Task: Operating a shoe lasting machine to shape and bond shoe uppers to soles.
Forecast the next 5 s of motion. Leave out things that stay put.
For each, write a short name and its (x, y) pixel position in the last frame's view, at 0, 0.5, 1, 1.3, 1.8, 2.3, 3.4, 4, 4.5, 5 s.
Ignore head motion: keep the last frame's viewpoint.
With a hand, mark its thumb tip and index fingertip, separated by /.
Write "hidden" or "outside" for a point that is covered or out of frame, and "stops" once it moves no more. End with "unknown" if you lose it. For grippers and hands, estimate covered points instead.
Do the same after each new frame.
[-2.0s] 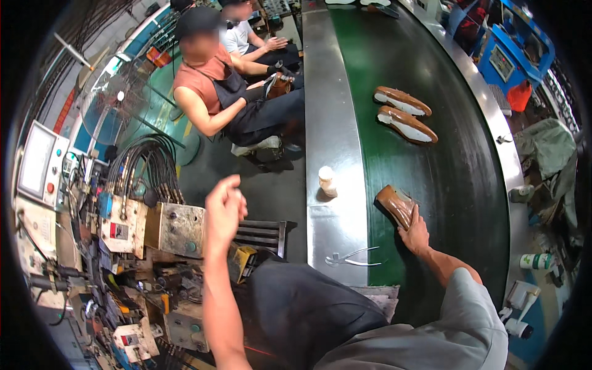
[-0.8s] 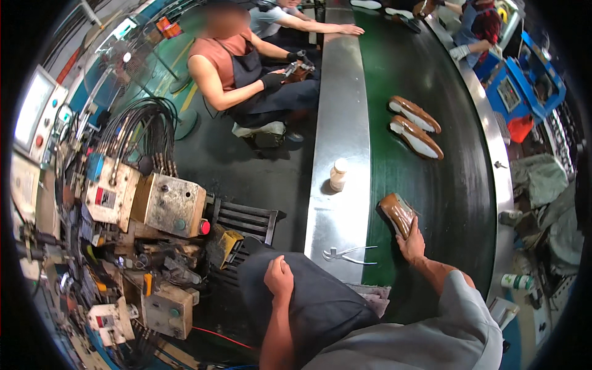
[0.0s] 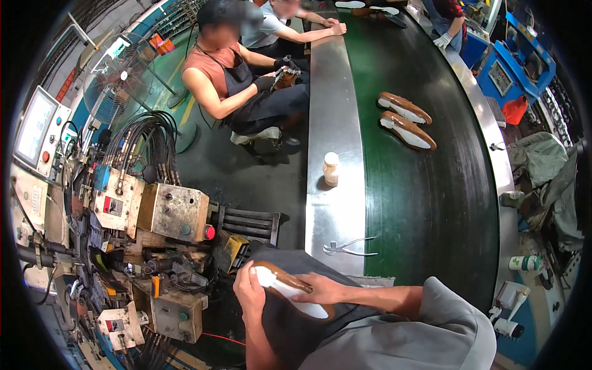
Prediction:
brown leather shoe with white insole: (290, 290) (293, 298) (297, 298) (284, 286) (287, 291) (285, 293) (286, 289) (278, 281) (277, 283) (274, 283)
left hand: (253, 269)/(253, 262) (254, 279)/(255, 271) (263, 277)/(263, 268) (253, 273)/(253, 268) (253, 279)/(255, 273) (250, 281)/(252, 275) (252, 275)/(256, 271) (244, 269)/(243, 263) (241, 269)/(241, 264) (238, 271)/(239, 267)
right hand: (294, 299)/(294, 278) (268, 294)/(260, 271) (270, 281)/(263, 269) (308, 313)/(286, 294) (315, 310)/(294, 307) (316, 312)/(295, 311) (317, 310)/(296, 306) (309, 306)/(287, 299) (307, 305)/(285, 300) (302, 305)/(280, 300)

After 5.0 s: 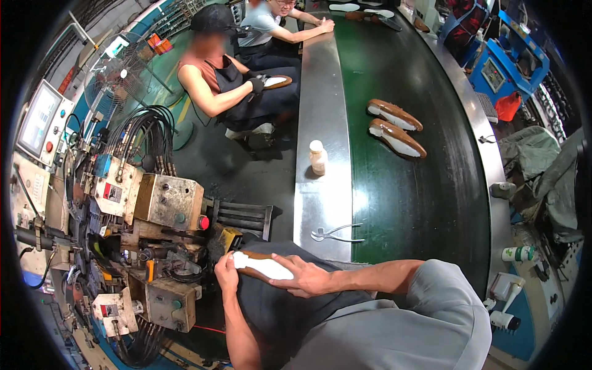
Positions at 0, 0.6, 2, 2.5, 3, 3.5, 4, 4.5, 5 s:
brown leather shoe with white insole: (264, 267) (256, 275) (250, 282) (182, 268) (117, 259) (119, 266) (130, 268) stops
left hand: (230, 257)/(232, 253) (229, 267)/(230, 259) (223, 276)/(223, 272) (232, 284)/(225, 279) (225, 282)/(215, 276) (217, 266)/(206, 261) (221, 280)/(211, 276) (224, 292)/(218, 288) (224, 286)/(219, 282)
right hand: (290, 289)/(269, 282) (286, 295)/(262, 291) (285, 298)/(261, 297) (234, 282)/(202, 277) (150, 268)/(131, 265) (149, 282)/(133, 278) (175, 279)/(154, 263) (188, 278)/(177, 264) (172, 260)/(161, 247)

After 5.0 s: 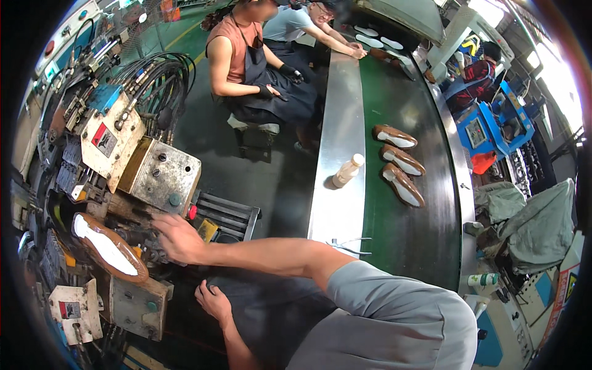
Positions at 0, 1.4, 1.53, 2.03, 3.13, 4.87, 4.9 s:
brown leather shoe with white insole: (108, 248) (108, 248) (108, 248) (108, 248) (116, 235) (73, 217) (71, 215)
left hand: (212, 285)/(205, 279) (219, 271)/(212, 265) (215, 280)/(207, 275) (215, 278)/(208, 273) (219, 283)/(211, 278) stops
right hand: (164, 247)/(152, 226) (301, 144)/(302, 152) (248, 163)/(251, 156) (278, 192)/(278, 179) (164, 254)/(159, 237) (91, 240)/(75, 224) (89, 238)/(72, 222)

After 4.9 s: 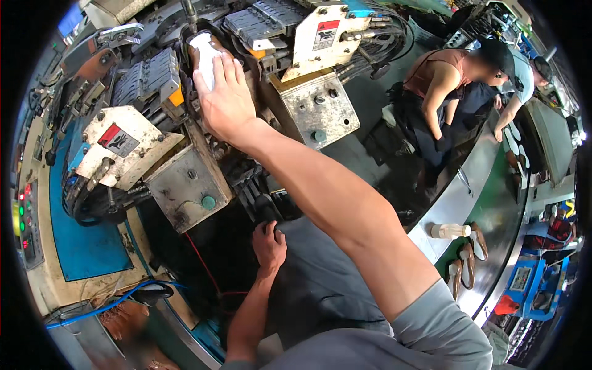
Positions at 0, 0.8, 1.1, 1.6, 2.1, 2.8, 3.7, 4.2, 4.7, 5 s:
brown leather shoe with white insole: (209, 65) (205, 60) (205, 60) (205, 60) (205, 60) (205, 60) (205, 60) (205, 60) (205, 60) (236, 120)
brown leather shoe with white insole: (454, 278) (454, 278) (454, 278) (454, 278) (439, 300) (358, 286) (353, 285) (349, 283) (362, 278) (376, 225)
left hand: (277, 232)/(273, 222) (281, 231)/(276, 222) (286, 228)/(281, 218) (329, 242)/(332, 235) (350, 245)/(354, 236) (333, 243)/(330, 232) (331, 244)/(327, 235) (316, 242)/(317, 234) (286, 218)/(287, 222) (222, 111)/(228, 110)
right hand: (205, 102)/(200, 73) (232, 147)/(221, 112) (387, 294)/(389, 285) (440, 311)/(456, 304) (432, 298)/(432, 298) (343, 299)/(357, 269) (350, 310)/(341, 300) (349, 312)/(337, 300) (361, 302)/(356, 285) (377, 264)/(374, 240)

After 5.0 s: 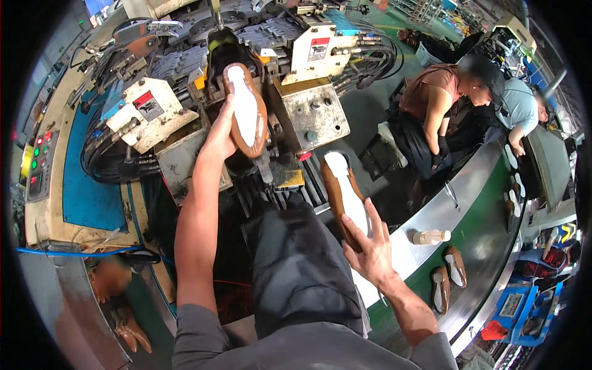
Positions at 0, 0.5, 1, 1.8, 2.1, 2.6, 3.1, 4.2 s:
brown leather shoe with white insole: (246, 109) (193, 184) (219, 225) (238, 192) (204, 238) (133, 317) hidden hidden
brown leather shoe with white insole: (346, 199) (247, 93) (243, 98) hidden hidden hidden hidden hidden
brown leather shoe with white insole: (440, 290) (440, 290) (440, 290) hidden hidden hidden hidden (409, 306)
left hand: (236, 100)/(242, 102) (179, 206)/(188, 185) (212, 242)/(208, 221) (247, 231)/(226, 203) (231, 259)/(204, 239) (159, 332)/(141, 321) (180, 304)/(176, 298) (368, 262)/(373, 256)
right hand: (349, 244)/(345, 216) (254, 135)/(241, 105) (247, 139)/(234, 112) (219, 74)/(219, 59) unknown

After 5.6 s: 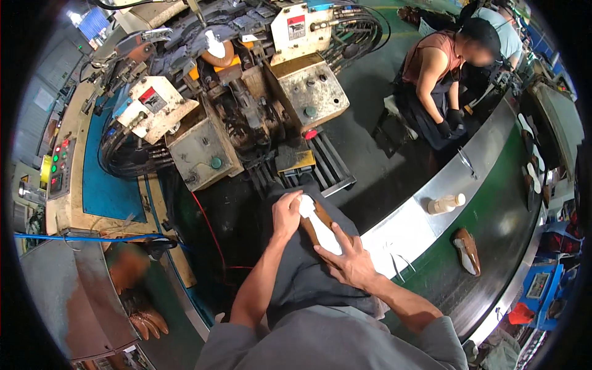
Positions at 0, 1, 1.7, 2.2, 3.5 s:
brown leather shoe with white insole: (217, 50) (236, 91) (189, 214) (218, 199) (217, 218)
brown leather shoe with white insole: (320, 228) (329, 148) (230, 78) (221, 66) hidden
left hand: (298, 198)/(300, 192) (227, 78)/(237, 83) (182, 229)/(216, 207) (212, 213)/(240, 201) (219, 231)/(237, 214)
right hand: (334, 267)/(318, 249) (337, 199)/(325, 168) (241, 117)/(227, 93) (226, 95)/(218, 78) (221, 179)/(228, 174)

